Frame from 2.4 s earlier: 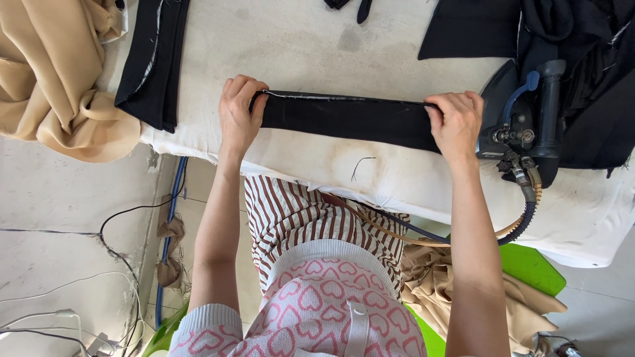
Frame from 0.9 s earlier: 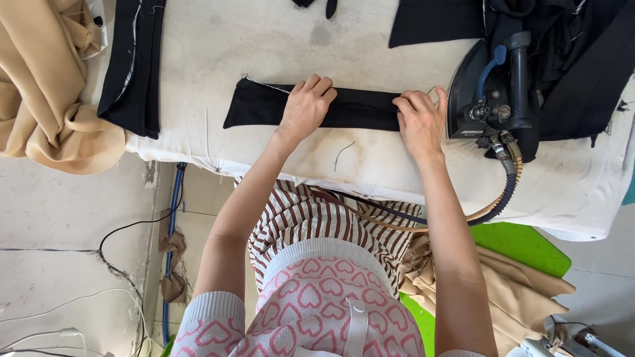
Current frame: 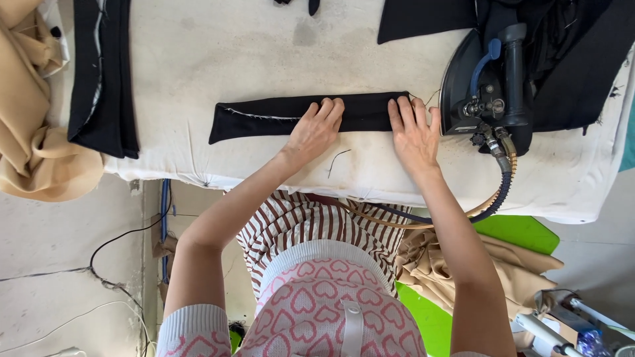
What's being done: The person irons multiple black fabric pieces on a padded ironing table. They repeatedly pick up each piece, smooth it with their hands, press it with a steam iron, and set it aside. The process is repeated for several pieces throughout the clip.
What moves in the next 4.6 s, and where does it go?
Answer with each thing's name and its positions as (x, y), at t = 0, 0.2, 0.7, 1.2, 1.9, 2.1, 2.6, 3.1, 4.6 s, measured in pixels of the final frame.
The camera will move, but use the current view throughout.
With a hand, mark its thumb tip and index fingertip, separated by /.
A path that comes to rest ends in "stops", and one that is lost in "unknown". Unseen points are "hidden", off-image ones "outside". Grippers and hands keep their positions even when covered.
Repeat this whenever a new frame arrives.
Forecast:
dark steam iron with hose: (481, 85) (481, 85) (481, 85) (479, 80) (396, 108) (388, 102) (389, 104) (387, 104) (272, 101)
black fabric collar piece: (312, 115) (312, 114) (311, 116) (314, 113) (312, 115) (313, 113) (302, 114) (297, 112) (303, 111)
left hand: (332, 119)/(340, 108) (340, 117)/(356, 101) (359, 121)/(383, 101) (353, 117)/(382, 98) (346, 120)/(349, 120) (297, 114)/(305, 103) (231, 97)/(231, 105) (221, 101)/(227, 106) (170, 161)/(195, 147)
right hand: (401, 119)/(391, 105) (400, 125)/(393, 106) (404, 126)/(393, 106) (505, 67)/(499, 72) (387, 99)/(414, 107) (376, 92)/(407, 102) (381, 90)/(409, 101) (386, 92)/(414, 100) (252, 115)/(280, 95)

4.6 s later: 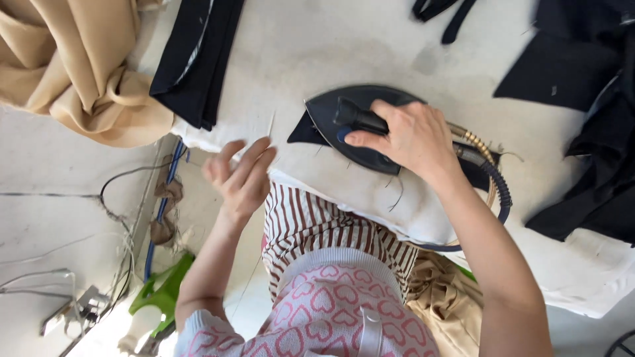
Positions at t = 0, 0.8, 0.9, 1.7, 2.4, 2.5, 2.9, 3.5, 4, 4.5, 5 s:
dark steam iron with hose: (365, 125) (342, 111) (343, 112) (460, 153) (560, 168) (560, 166) (558, 164) (557, 162) (559, 166) (564, 171) (562, 171)
black fabric collar piece: (392, 147) (392, 147) (392, 147) (392, 147) (396, 153) (396, 160) outside outside outside stops
black fabric collar piece: (556, 71) (556, 71) (556, 71) (556, 71) (556, 71) (556, 71) (556, 71) (556, 71) (556, 71) (549, 66) outside
left hand: (252, 162)/(279, 153) (227, 178)/(250, 178) (226, 182)/(249, 181) (278, 168)/(297, 163) (404, 149)/(404, 131) (409, 151)/(412, 143) outside outside (299, 3)/outside (495, 87)/(504, 81) outside
right hand: (349, 141)/(380, 126) (319, 118)/(359, 116) (320, 116)/(359, 117) (470, 145)/(491, 163) (609, 146)/(585, 169) (605, 145)/(589, 161) (608, 145)/(586, 169) (612, 143)/(584, 166) (613, 147)/(596, 163) (622, 149)/(597, 162) (620, 147)/(596, 170)

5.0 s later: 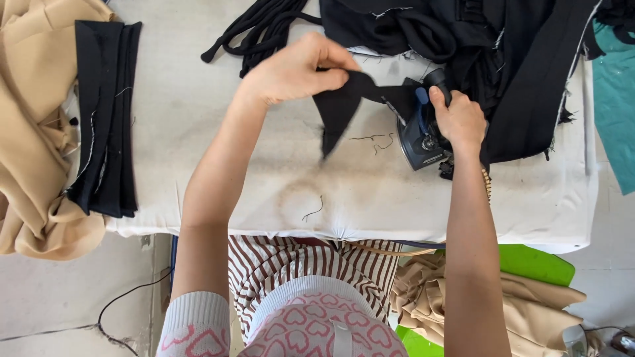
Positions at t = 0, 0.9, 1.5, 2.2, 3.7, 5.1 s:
dark steam iron with hose: (425, 124) (423, 122) (422, 120) (421, 120) (256, 151) (210, 155)
black fabric collar piece: (352, 95) (276, 135) (272, 139) (302, 126) (290, 129) (290, 129)
left hand: (344, 79)/(366, 84) (194, 136)/(205, 130) (328, 103)/(310, 99) (350, 126)/(347, 98) (181, 213)/(179, 200) (183, 220)/(188, 213)
right hand: (435, 87)/(447, 110) (434, 89)/(450, 108) (435, 86)/(448, 107) (434, 86)/(446, 109) (244, 160)/(266, 144) (187, 156)/(219, 142)

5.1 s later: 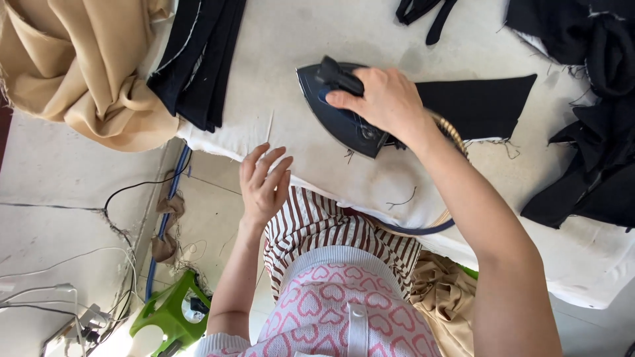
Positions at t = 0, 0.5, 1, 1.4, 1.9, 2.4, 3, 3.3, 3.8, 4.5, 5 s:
dark steam iron with hose: (345, 107) (437, 119) (531, 128) (505, 119) (486, 141) (551, 149) (552, 153) (566, 155) stops
black fabric collar piece: (437, 109) (437, 109) (433, 113) (432, 115) (438, 111) (486, 106) (391, 141) (384, 132) (410, 157) (396, 145) (395, 146)
left hand: (286, 167)/(291, 161) (346, 154)/(353, 140) (371, 150)/(370, 141) (364, 146)/(363, 142) (354, 144)/(354, 144) (413, 178)/(423, 152) (300, 150)/(300, 146) (331, 155)/(339, 147) (337, 141)/(339, 142) (345, 106)/(342, 112) (376, 146)/(393, 124)
right hand: (324, 99)/(353, 92) (439, 98)/(462, 123) (570, 116)/(562, 136) (515, 102)/(526, 122) (490, 129)/(505, 142) (585, 127)/(578, 159) (596, 131)/(605, 141) (452, 177)/(460, 156) (490, 170)/(489, 163) (476, 143)/(478, 143) (469, 152)/(468, 160)

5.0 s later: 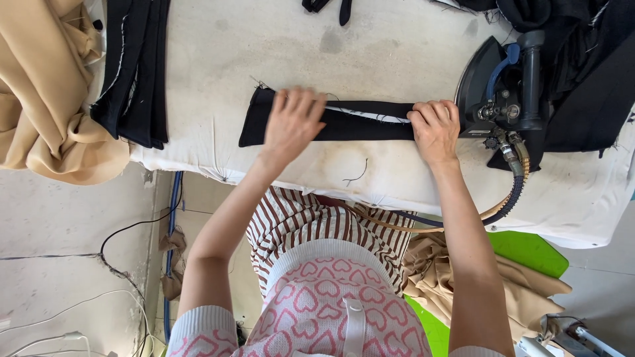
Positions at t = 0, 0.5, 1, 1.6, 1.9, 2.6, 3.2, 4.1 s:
dark steam iron with hose: (496, 89) (496, 89) (496, 89) (496, 89) (493, 87) (431, 123) (383, 117) (386, 116)
black fabric collar piece: (339, 121) (337, 123) (336, 124) (334, 126) (337, 123) (336, 124) (333, 121) (323, 119)
left hand: (320, 124)/(323, 97) (349, 128)/(359, 119) (364, 129)/(375, 118) (383, 134)/(407, 116) (379, 129)/(407, 112) (371, 132)/(378, 126) (315, 143)/(322, 134) (257, 102)/(255, 114)
right hand: (409, 110)/(411, 118) (416, 122)/(413, 120) (421, 133)/(414, 121) (419, 139)/(413, 126) (519, 62)/(528, 64) (431, 113)/(455, 120) (375, 116)/(402, 114) (384, 112)/(407, 111)

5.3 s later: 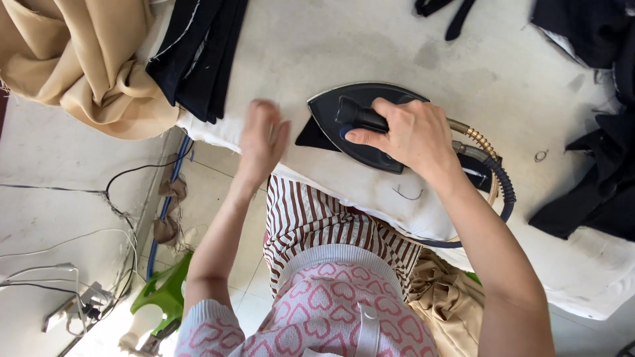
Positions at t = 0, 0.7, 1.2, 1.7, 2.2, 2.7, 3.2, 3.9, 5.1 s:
dark steam iron with hose: (367, 122) (354, 110) (347, 113) (344, 112) (390, 128) (421, 149) (527, 180) (556, 149) (556, 145)
black fabric collar piece: (397, 151) (397, 151) (397, 151) (397, 151) (397, 151) (397, 151) (420, 153) (388, 141) outside
left hand: (287, 120)/(276, 122) (203, 148)/(188, 161) (216, 150)/(200, 155) (218, 157)/(211, 159) (224, 170)/(221, 173) (311, 167)/(319, 170) (364, 137)/(368, 130) (432, 153)/(435, 136) (224, 26)/(203, 7)
right hand: (350, 136)/(383, 126) (331, 122)/(372, 118) (325, 115)/(369, 115) (312, 122)/(356, 121) (377, 134)/(408, 136) (421, 136)/(446, 151) (558, 161)/(558, 187) (608, 124)/(590, 144) (608, 124)/(585, 147)

